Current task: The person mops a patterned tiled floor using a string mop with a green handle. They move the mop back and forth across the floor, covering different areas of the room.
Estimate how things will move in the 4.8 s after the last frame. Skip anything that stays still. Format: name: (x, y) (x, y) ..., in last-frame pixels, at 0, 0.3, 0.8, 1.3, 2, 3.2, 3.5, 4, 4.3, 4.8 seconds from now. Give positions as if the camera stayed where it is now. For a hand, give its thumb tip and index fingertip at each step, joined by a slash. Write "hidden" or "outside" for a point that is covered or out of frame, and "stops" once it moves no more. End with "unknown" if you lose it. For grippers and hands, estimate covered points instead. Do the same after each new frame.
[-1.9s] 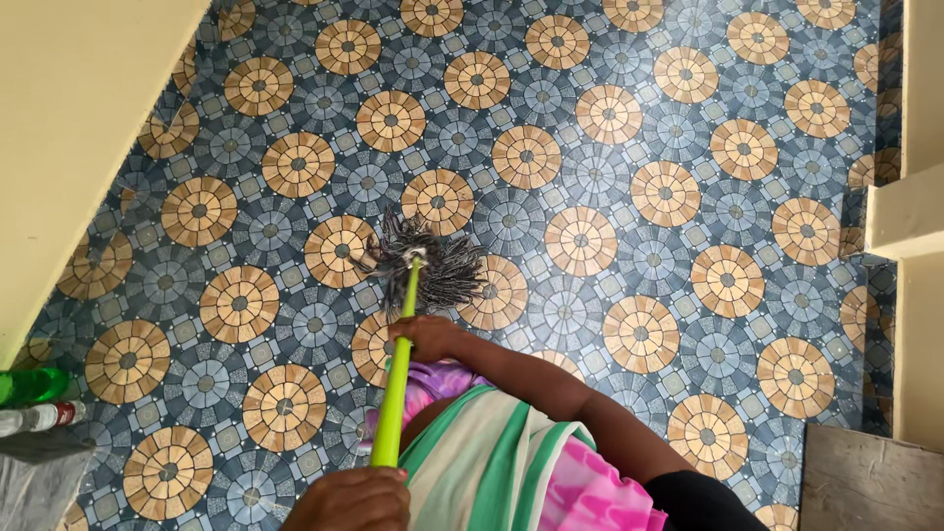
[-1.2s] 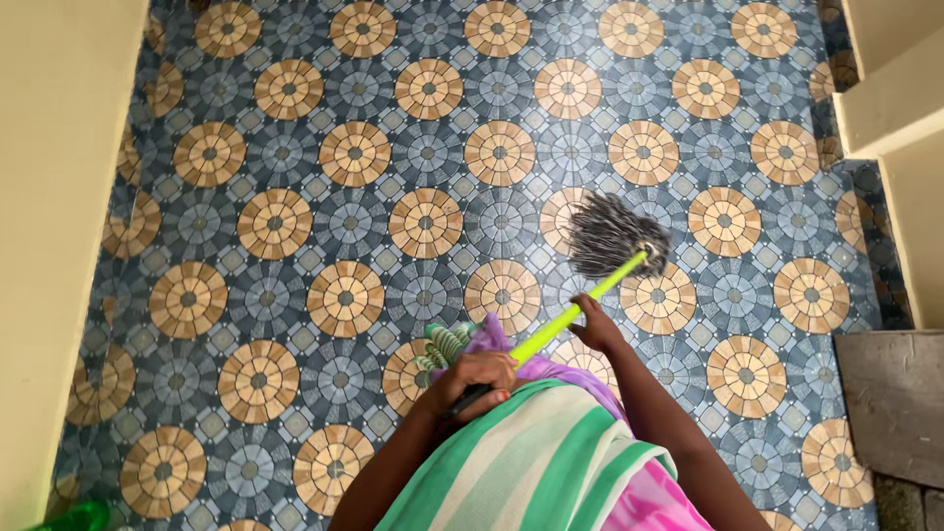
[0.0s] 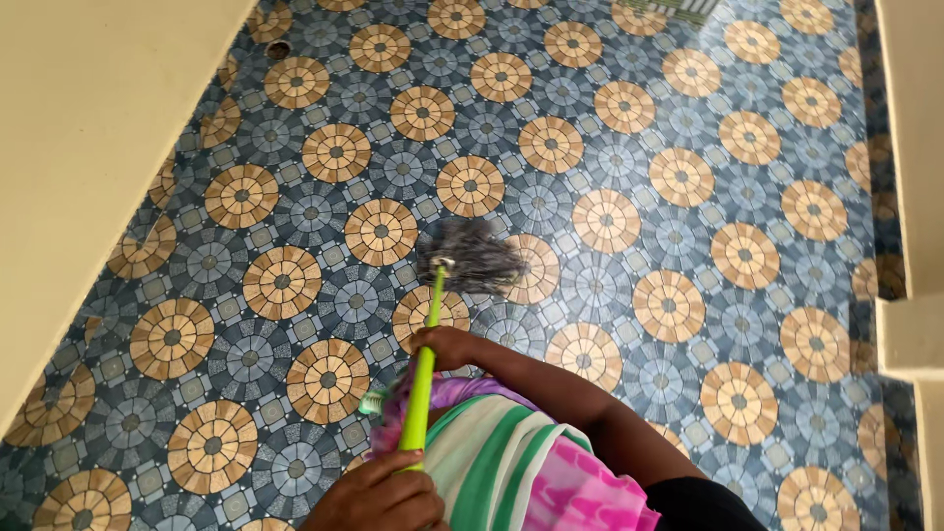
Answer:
string mop with green handle: (434, 310) (428, 283) (607, 208) (805, 353) (731, 409) (608, 250) (655, 304) (670, 378) (642, 378) (569, 271)
left hand: (440, 525)/(426, 526) (460, 471)/(428, 458) (567, 315)/(558, 302) (713, 345)/(719, 336) (621, 308)/(616, 303) (471, 213)/(469, 210) (546, 251)/(542, 244) (561, 284)/(565, 279) (566, 237)/(558, 244) (432, 275)/(430, 279)
right hand: (430, 372)/(420, 357) (412, 342)/(418, 328) (548, 259)/(558, 254) (702, 364)/(710, 358) (610, 392)/(615, 387) (533, 276)/(541, 270) (579, 318)/(586, 316) (587, 377)/(598, 373) (553, 365)/(565, 364) (498, 283)/(508, 270)

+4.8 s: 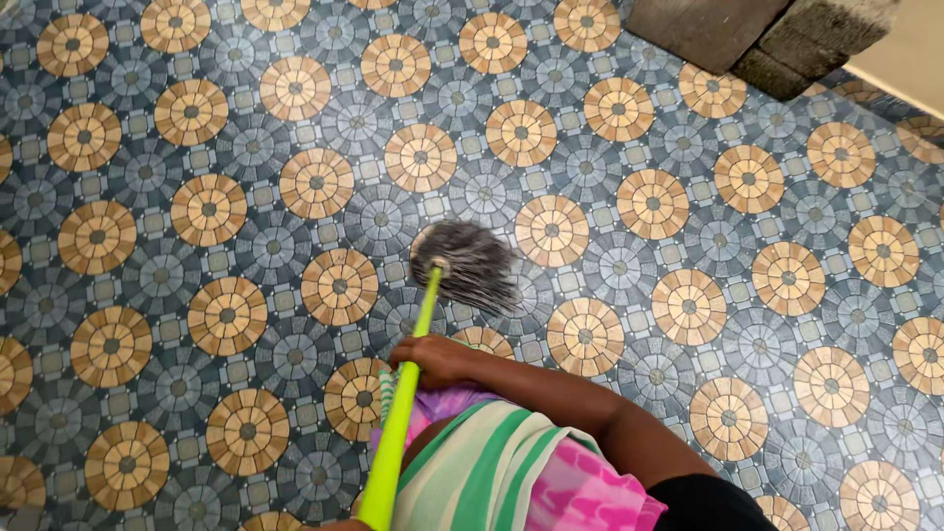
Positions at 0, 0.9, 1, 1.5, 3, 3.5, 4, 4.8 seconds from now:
string mop with green handle: (425, 316) (577, 185) (591, 183) (634, 217) (467, 107) outside outside outside
left hand: (387, 518)/(391, 519) (528, 315)/(513, 300) (522, 298)/(506, 285) (498, 218)/(490, 223) (485, 247)/(472, 254) (523, 47)/(512, 40) outside outside
right hand: (412, 385)/(401, 368) (538, 238)/(538, 227) (546, 237)/(549, 226) (578, 246)/(584, 236) (459, 193)/(448, 183) (509, 78)/(502, 69) (631, 32)/(629, 19) outside

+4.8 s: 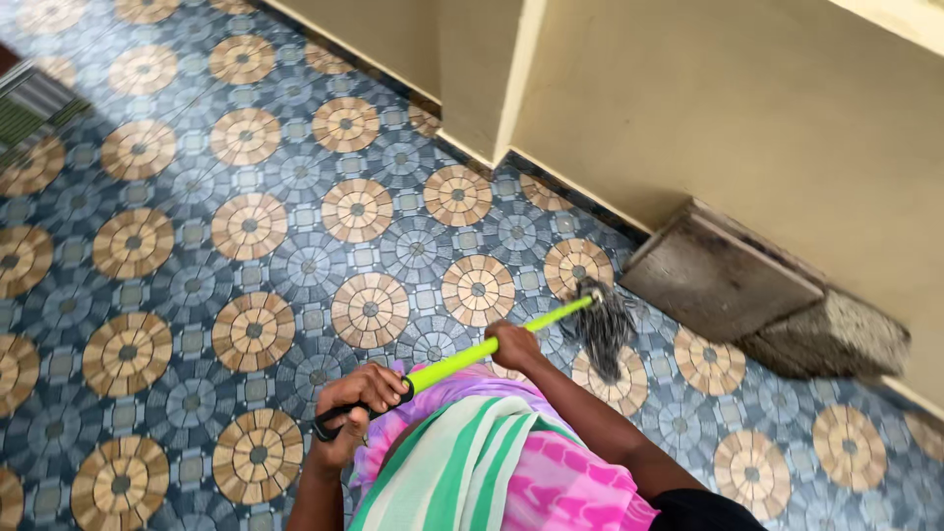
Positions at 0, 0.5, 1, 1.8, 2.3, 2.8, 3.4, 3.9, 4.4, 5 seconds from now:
string mop with green handle: (544, 320) (426, 284) (307, 357) (522, 283) (467, 322) (221, 490) (173, 502) (348, 330) (465, 352) (374, 412)
left hand: (365, 418)/(381, 413) (420, 497)/(388, 491) outside (437, 395)/(434, 400) (311, 446)/(314, 454) outside outside (291, 498)/(289, 500) (313, 439)/(330, 450) outside
right hand: (494, 350)/(488, 343) (411, 338)/(407, 327) (321, 404)/(325, 383) (493, 319)/(490, 309) (441, 356)/(437, 349) outside/(250, 517) (242, 528)/(235, 511) (368, 363)/(362, 353) (445, 379)/(446, 367) (388, 437)/(380, 434)

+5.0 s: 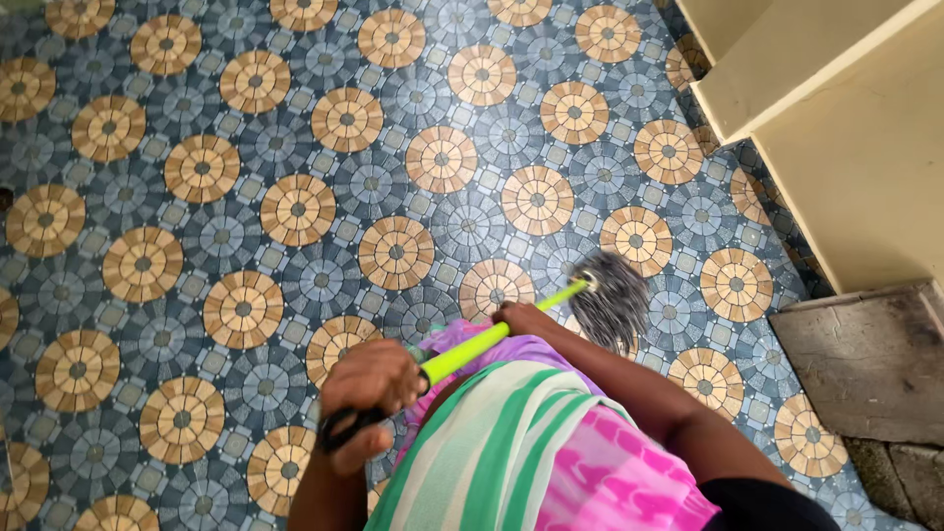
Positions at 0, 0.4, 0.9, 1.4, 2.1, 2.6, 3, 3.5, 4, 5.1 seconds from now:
string mop with green handle: (550, 301) (426, 286) (440, 218) (574, 237) (616, 220) (490, 159) (372, 216) (386, 136) (483, 129) (605, 128)
left hand: (384, 441)/(387, 418) outside (450, 374)/(431, 378) (474, 311)/(474, 315) (512, 232)/(511, 245) (461, 307)/(429, 308) (457, 374)/(441, 373) (449, 277)/(421, 271) (388, 192)/(377, 199) (499, 191)/(507, 209)
right hand: (503, 333)/(496, 327) (430, 336)/(421, 329) (441, 261)/(437, 256) (542, 263)/(537, 252) (568, 239)/(571, 224) (468, 232)/(468, 210) (395, 282)/(383, 266) (400, 200)/(397, 184) (470, 182)/(469, 166) (559, 169)/(554, 159)

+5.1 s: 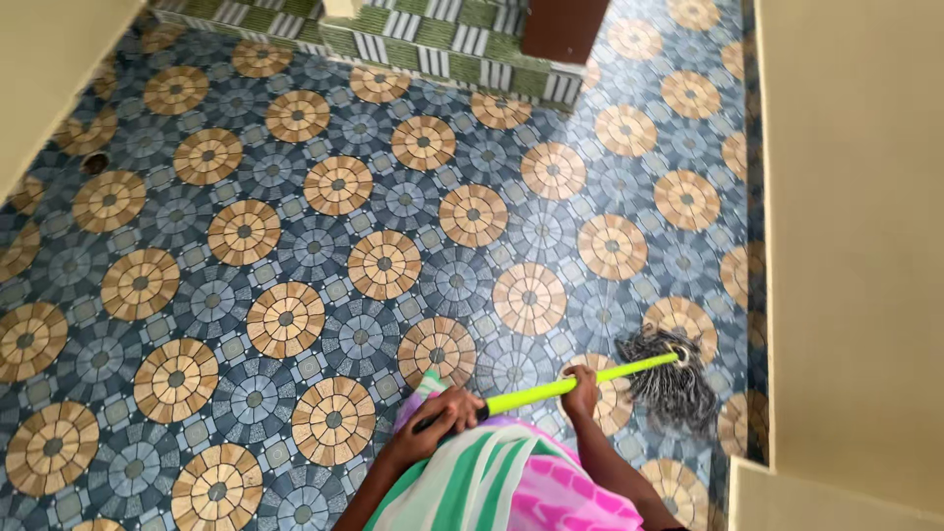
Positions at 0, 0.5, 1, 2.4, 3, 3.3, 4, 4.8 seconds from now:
string mop with green handle: (614, 372) (391, 312) (233, 361) (478, 268) (426, 181) (329, 128) (264, 164) (371, 130)
left hand: (457, 405)/(461, 423) outside outside (285, 232)/(297, 242) (238, 231)/(253, 242) (256, 235)/(253, 241) (304, 244)/(306, 246) (328, 228)/(336, 236)
right hand: (564, 375)/(563, 364) (385, 371)/(378, 348) (253, 425)/(253, 406) (456, 302)/(472, 280) (426, 235)/(420, 219) (341, 191)/(333, 174) (297, 221)/(285, 216) (375, 195)/(367, 189)

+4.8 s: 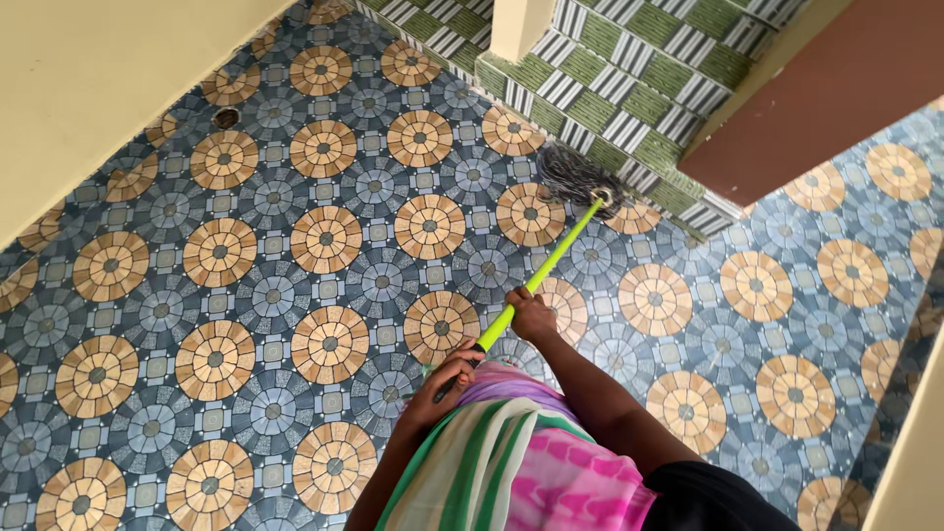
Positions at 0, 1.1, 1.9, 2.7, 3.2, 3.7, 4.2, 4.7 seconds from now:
string mop with green handle: (546, 267) (394, 310) (347, 236) (561, 235) (539, 299) (370, 262) (299, 299) (429, 330)
left hand: (468, 377)/(470, 381) (275, 499)/(248, 511) (348, 384)/(330, 387) (461, 307)/(462, 308) (390, 308)/(394, 324) (231, 407)/(228, 405) (53, 428)/(88, 439) (208, 395)/(223, 407)
right hand: (513, 315)/(507, 304) (387, 354)/(392, 345) (362, 286)/(364, 279) (539, 268)/(534, 258) (507, 319)/(505, 312) (377, 318)/(372, 306) (292, 354)/(294, 332) (394, 365)/(401, 353)

